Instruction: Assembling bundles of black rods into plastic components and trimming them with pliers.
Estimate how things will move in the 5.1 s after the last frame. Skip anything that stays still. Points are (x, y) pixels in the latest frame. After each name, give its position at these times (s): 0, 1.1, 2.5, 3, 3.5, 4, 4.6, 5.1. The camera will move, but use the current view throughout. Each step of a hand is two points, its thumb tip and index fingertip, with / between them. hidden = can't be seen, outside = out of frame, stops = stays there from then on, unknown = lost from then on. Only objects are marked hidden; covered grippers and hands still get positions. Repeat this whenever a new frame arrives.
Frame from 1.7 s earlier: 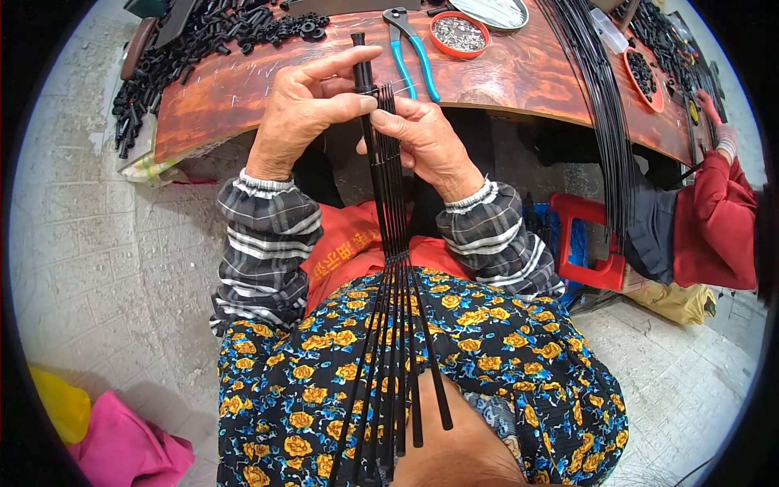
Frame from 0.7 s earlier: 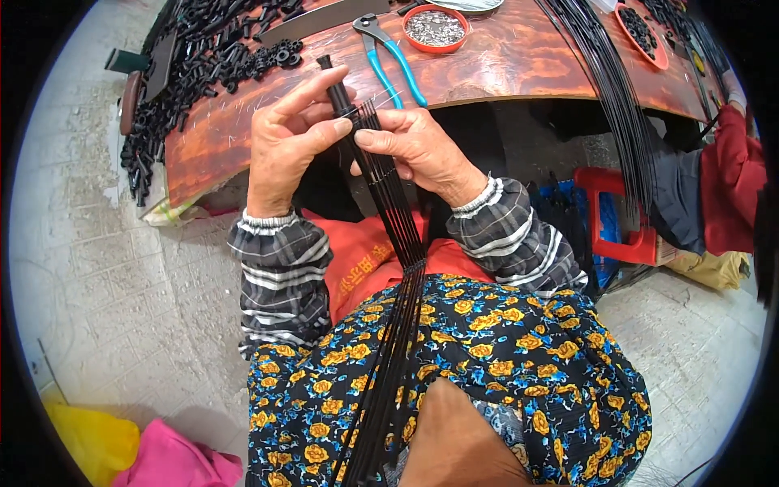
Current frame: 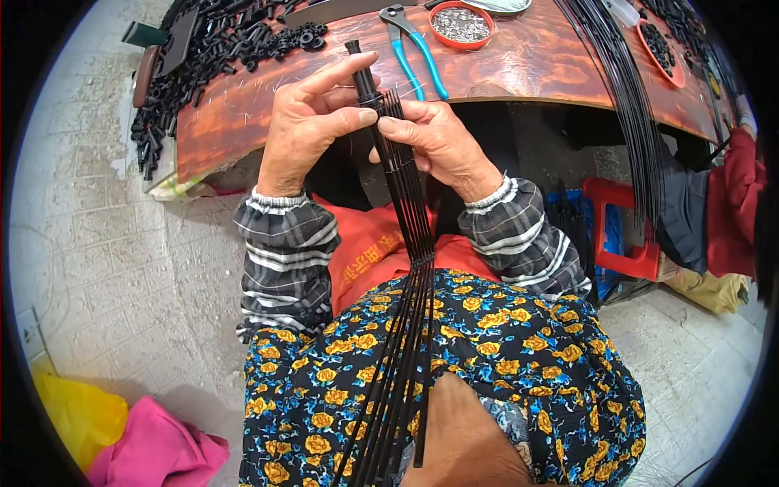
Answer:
bundle of black rods wired to a plastic hub: (409, 203) (408, 202) (342, 176) (346, 184) (342, 183) (333, 207) (352, 184) (316, 158)
left hand: (369, 114)/(370, 59) (355, 124)/(350, 65) (310, 107)/(292, 97) (297, 117)/(292, 102) (293, 128)/(295, 107) (281, 143)/(276, 128) (300, 120)/(314, 108) (276, 100)/(290, 95)
right hand: (384, 121)/(370, 125) (375, 130)/(361, 128) (309, 139)/(295, 109) (325, 143)/(353, 152) (321, 154)/(344, 161) (305, 172)/(327, 172) (339, 139)/(353, 151) (303, 120)/(311, 119)

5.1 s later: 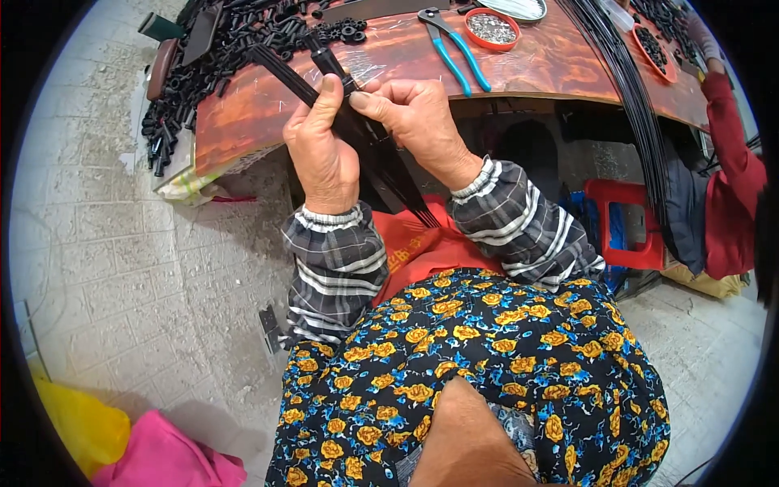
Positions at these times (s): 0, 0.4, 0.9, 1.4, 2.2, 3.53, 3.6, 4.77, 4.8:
bundle of black rods wired to a plastic hub: (363, 140) (376, 142) (400, 140) (414, 134) (410, 128) (405, 128) (403, 129) (375, 132) (373, 133)
left hand: (327, 79)/(339, 76) (345, 82)/(351, 81) (371, 74)/(378, 73) (379, 65)/(391, 59) (361, 69)/(396, 67) (363, 87)/(401, 68) (366, 85)/(402, 66) (335, 105)/(366, 84) (334, 106)/(365, 85)
right hand: (354, 100)/(356, 103) (371, 112)/(372, 110) (399, 107)/(401, 110) (410, 96)/(415, 112) (415, 97)/(422, 114) (417, 114)/(411, 87) (418, 111)/(416, 88) (432, 87)/(443, 60) (432, 85)/(442, 62)

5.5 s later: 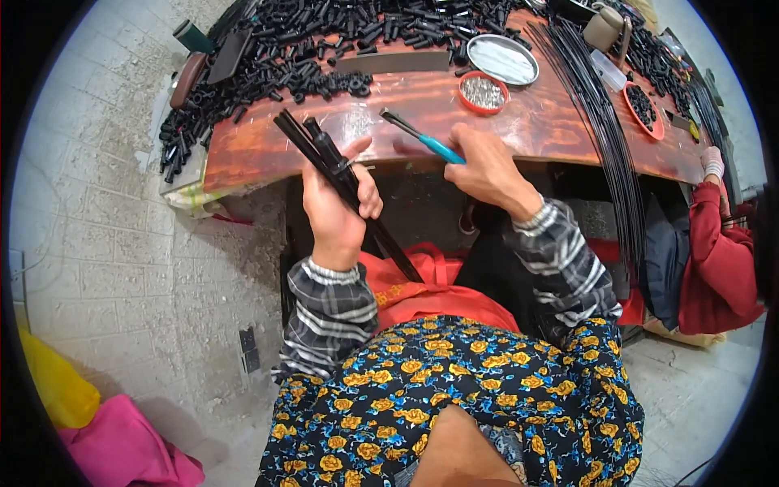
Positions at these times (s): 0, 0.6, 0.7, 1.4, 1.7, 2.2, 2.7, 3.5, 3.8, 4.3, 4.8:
bundle of black rods wired to a plastic hub: (348, 191) (367, 194) (369, 194) (394, 198) (401, 204) (398, 202) (396, 200) (397, 192) (401, 189) (402, 192) (416, 198)
blue-handled pliers: (432, 142) (435, 192) (434, 189) (460, 197) (472, 194) (478, 189) (477, 186) (465, 186) (468, 181) (459, 197) (479, 186)
left hand: (304, 150)/(371, 141) (327, 147)/(389, 146) (328, 148)/(391, 147) (366, 172)/(403, 145) (433, 194)/(431, 169) (439, 206)/(428, 170) (439, 200)/(428, 166) (341, 140)/(433, 165) (351, 139)/(431, 157) (351, 143)/(434, 169) (361, 142)/(446, 170)
right hand: (458, 161)/(463, 146) (463, 209)/(434, 172) (469, 200)/(429, 161) (475, 233)/(463, 203) (504, 219)/(487, 180) (525, 210)/(506, 169) (499, 207)/(500, 165) (495, 211)/(477, 179) (500, 196)/(481, 156) (473, 209)/(481, 201) (515, 197)/(518, 186)

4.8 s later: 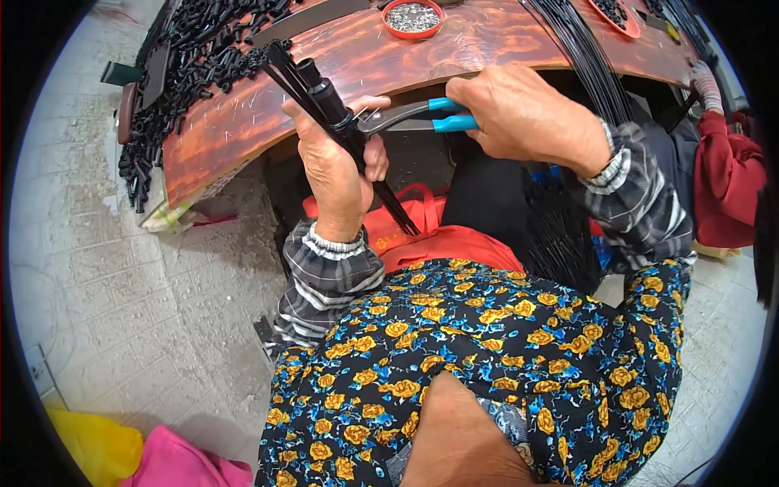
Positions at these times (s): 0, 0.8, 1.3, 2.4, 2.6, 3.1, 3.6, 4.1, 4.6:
bundle of black rods wired to a plastic hub: (357, 149) (337, 143) (335, 140) (349, 149) (362, 153) (359, 160) (359, 158) (369, 152) (367, 156)
blue-handled pliers: (431, 116) (412, 123) (399, 102) (437, 119) (457, 149) (453, 164) (461, 152) (463, 153) (465, 143)
left hand: (276, 110)/(386, 108) (267, 118)/(334, 74) (273, 114)/(341, 83) (361, 132)/(344, 84) (393, 147)/(394, 110) (387, 145)/(378, 101) (396, 149)/(396, 112) (409, 150)/(401, 108) (404, 155)/(404, 110)
right hand: (477, 118)/(476, 106) (439, 140)/(427, 115) (455, 113)/(406, 60) (488, 173)/(433, 132) (517, 215)/(464, 200) (477, 220)/(467, 208) (493, 209)/(459, 162) (497, 213)/(466, 180) (515, 200)/(485, 172)

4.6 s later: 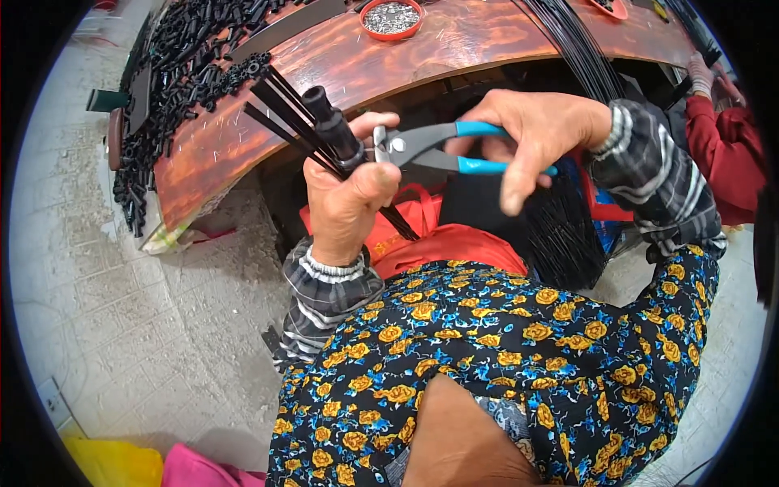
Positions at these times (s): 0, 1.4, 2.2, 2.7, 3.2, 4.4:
bundle of black rods wired to a plastic hub: (355, 170) (330, 152) stops
blue-handled pliers: (455, 146) (397, 116) (394, 107) (395, 108) (397, 105) (393, 118)
left hand: (392, 168)/(390, 119) (257, 132)/(349, 97) (258, 129)/(345, 97) (260, 126)/(346, 96) (262, 125)/(348, 97) (260, 130)/(343, 101)
right hand: (510, 203)/(479, 174) (420, 116)/(394, 73) (415, 111)/(394, 71) (412, 110)/(394, 73) (414, 111)/(399, 78) (400, 129)/(405, 112)

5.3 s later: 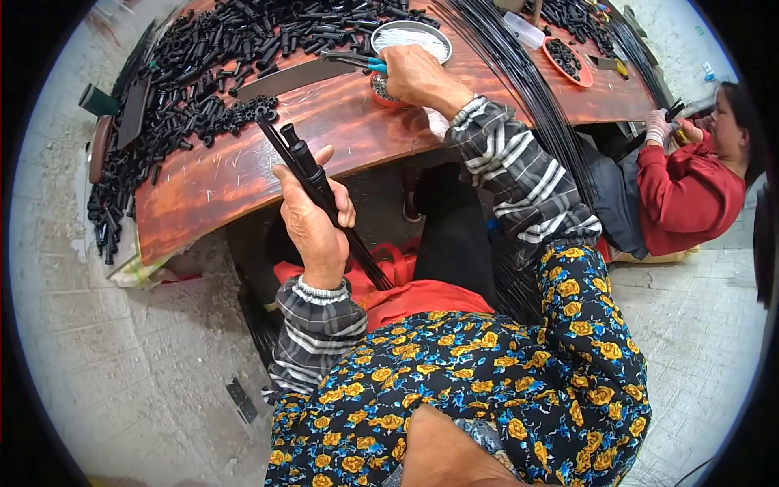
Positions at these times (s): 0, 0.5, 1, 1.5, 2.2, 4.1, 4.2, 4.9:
bundle of black rods wired to a plastic hub: (326, 202) (329, 205) (340, 191) (343, 210) (353, 206) (341, 212) stops
blue-handled pliers: (369, 63) (389, 49) (462, 50) (409, 140) (422, 125) (420, 140) (418, 146) (408, 176)
left hand: (273, 171)/(330, 151) (277, 174)/(336, 156) (295, 160)/(347, 151) (344, 181)/(346, 162) (303, 174)/(354, 147) (281, 174)/(359, 152) (278, 175)/(358, 155) (279, 176)/(364, 167)
right hand: (381, 74)/(387, 70) (394, 69)/(393, 64) (420, 87)/(425, 77) (372, 188)/(369, 177) (375, 159)/(376, 156) (401, 177)/(406, 171) (406, 179)/(413, 169) (430, 179)/(425, 159)

